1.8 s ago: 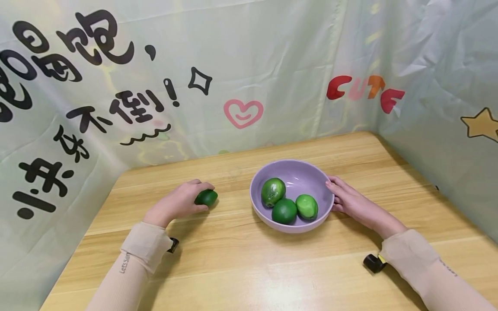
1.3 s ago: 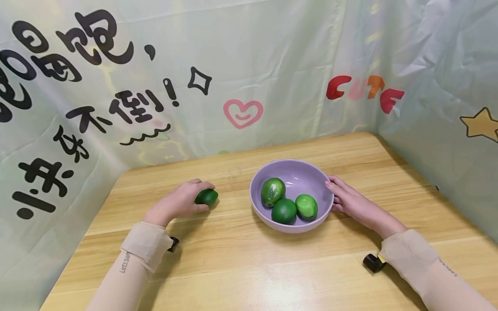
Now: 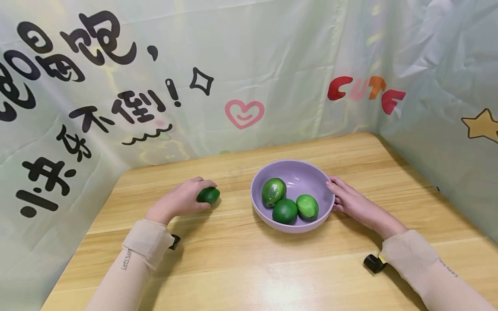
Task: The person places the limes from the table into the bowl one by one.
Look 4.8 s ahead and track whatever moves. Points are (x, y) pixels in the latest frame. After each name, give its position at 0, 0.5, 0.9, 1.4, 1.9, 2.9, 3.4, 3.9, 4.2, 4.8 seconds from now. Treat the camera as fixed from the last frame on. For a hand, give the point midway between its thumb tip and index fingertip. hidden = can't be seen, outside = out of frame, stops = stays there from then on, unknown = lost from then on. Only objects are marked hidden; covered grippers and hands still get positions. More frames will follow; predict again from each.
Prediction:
dark green lime: (208, 196) (211, 194) (213, 192) (216, 190) (221, 185) (234, 176) (246, 173) (254, 173) (263, 172) (273, 173)
left hand: (217, 198) (221, 196) (222, 194) (225, 190) (231, 187) (244, 179) (256, 177) (262, 176) (272, 175) (282, 176)

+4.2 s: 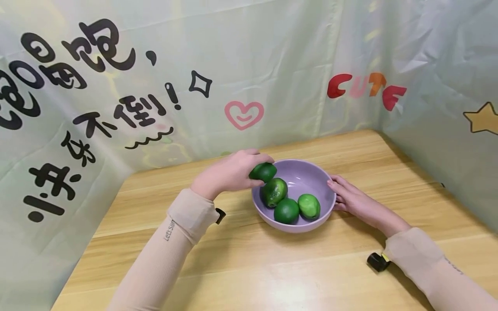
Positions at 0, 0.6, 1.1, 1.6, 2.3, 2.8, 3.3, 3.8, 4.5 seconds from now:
dark green lime: (263, 173) (273, 173) (281, 175) (289, 177) (298, 180) (306, 185) (309, 186) stops
left hand: (272, 175) (282, 176) (290, 178) (298, 180) (308, 184) (315, 189) (318, 190) (318, 186) (318, 185)

